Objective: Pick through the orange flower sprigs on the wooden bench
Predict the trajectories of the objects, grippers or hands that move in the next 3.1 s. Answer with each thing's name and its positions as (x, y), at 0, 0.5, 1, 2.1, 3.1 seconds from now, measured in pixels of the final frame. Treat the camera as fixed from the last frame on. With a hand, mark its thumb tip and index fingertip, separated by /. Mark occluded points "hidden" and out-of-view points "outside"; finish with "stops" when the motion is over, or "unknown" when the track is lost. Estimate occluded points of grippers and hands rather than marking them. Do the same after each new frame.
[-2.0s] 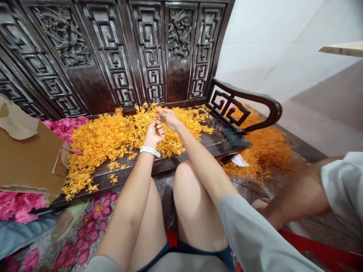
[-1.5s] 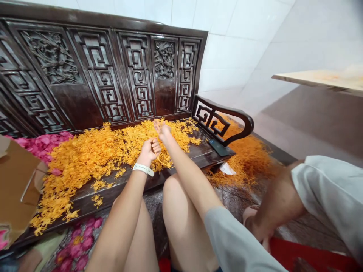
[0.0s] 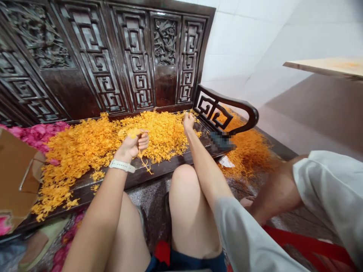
orange flower sprig: (141, 151) (135, 122) (146, 117) (146, 127) (118, 126)
left hand: (147, 131)/(140, 134) (139, 126)/(138, 128) (142, 122)/(144, 126) (148, 124)/(145, 130) (124, 125)/(125, 130)

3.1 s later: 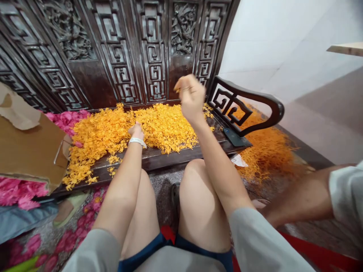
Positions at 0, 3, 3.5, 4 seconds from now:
orange flower sprig: (134, 118) (156, 116) (148, 108) (144, 103)
left hand: (139, 118)/(140, 123) (154, 114)/(155, 118) (151, 107)/(151, 112) (132, 107)/(141, 109)
right hand: (180, 80)/(171, 91) (159, 114)/(165, 123) (151, 103)/(158, 116) unknown

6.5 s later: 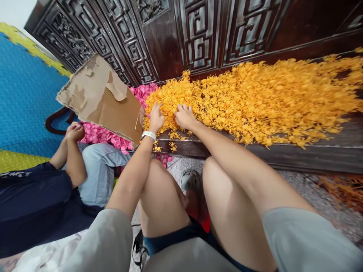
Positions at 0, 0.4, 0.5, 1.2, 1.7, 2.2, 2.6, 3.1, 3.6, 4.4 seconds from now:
orange flower sprig: hidden hidden hidden hidden hidden hidden hidden (251, 90) (234, 58) outside
left hand: (161, 114)/(164, 104) (167, 118)/(164, 108) (168, 116)/(165, 108) (172, 121)/(165, 105) (188, 121)/(177, 106) (193, 112)/(180, 97) (221, 99)/(217, 81) (203, 101)/(198, 97) (202, 98)/(191, 103) (196, 104)/(192, 110)
right hand: (175, 117)/(176, 117) (174, 115)/(175, 111) (169, 125)/(171, 118) (190, 95)/(193, 100) (225, 72)/(226, 81) (271, 64)/(266, 74) (245, 87)/(249, 80) (256, 88)/(247, 93) (254, 31)/(252, 46) unknown

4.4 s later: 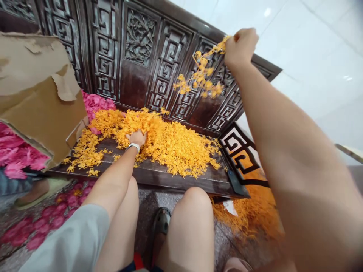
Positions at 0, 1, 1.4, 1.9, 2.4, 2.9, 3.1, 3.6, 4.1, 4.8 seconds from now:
orange flower sprig: (201, 72) (178, 121) (182, 131) (182, 131) (164, 117) (171, 126) (174, 130) (179, 134) (180, 135) (179, 140)
left hand: (147, 132)/(141, 135) (175, 123)/(173, 120) (179, 133)/(176, 131) (181, 136)/(178, 137) (162, 121)/(159, 127) unknown
right hand: (234, 38)/(230, 43) (181, 123)/(187, 111) (187, 122)/(181, 126) (190, 124)/(183, 133) (203, 119)/(195, 129) (195, 125)/(190, 127) (188, 128)/(182, 129) (173, 136)/(177, 136) (184, 126)/(179, 134) (190, 121)/(181, 130)

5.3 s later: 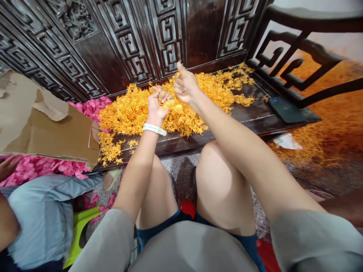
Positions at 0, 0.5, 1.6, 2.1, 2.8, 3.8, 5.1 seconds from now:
orange flower sprig: (171, 102) (159, 87) (176, 91) (171, 88) (151, 92) (158, 86) (145, 77)
left hand: (161, 75)/(171, 85) (154, 76)/(162, 80) (183, 87)/(178, 96) (170, 99)/(168, 101) (138, 75)/(147, 78) (158, 80)/(156, 88) (156, 81)/(158, 90)
right hand: (180, 50)/(180, 76) (187, 68)/(187, 82) (171, 73)/(173, 87) (171, 69)/(181, 81) (157, 108)/(163, 104) (157, 91)/(169, 93) (170, 71)/(178, 83)

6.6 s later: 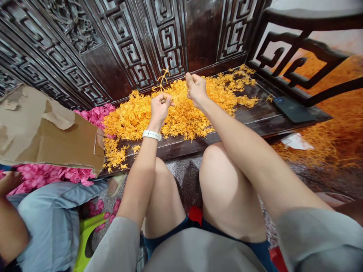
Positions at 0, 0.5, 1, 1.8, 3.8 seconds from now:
orange flower sprig: (162, 82) (161, 73) (151, 84) (144, 88) (167, 85)
left hand: (174, 94)/(172, 99) (176, 88)/(177, 96) (168, 86)/(168, 91) (143, 80)/(149, 79) (166, 90)/(167, 92)

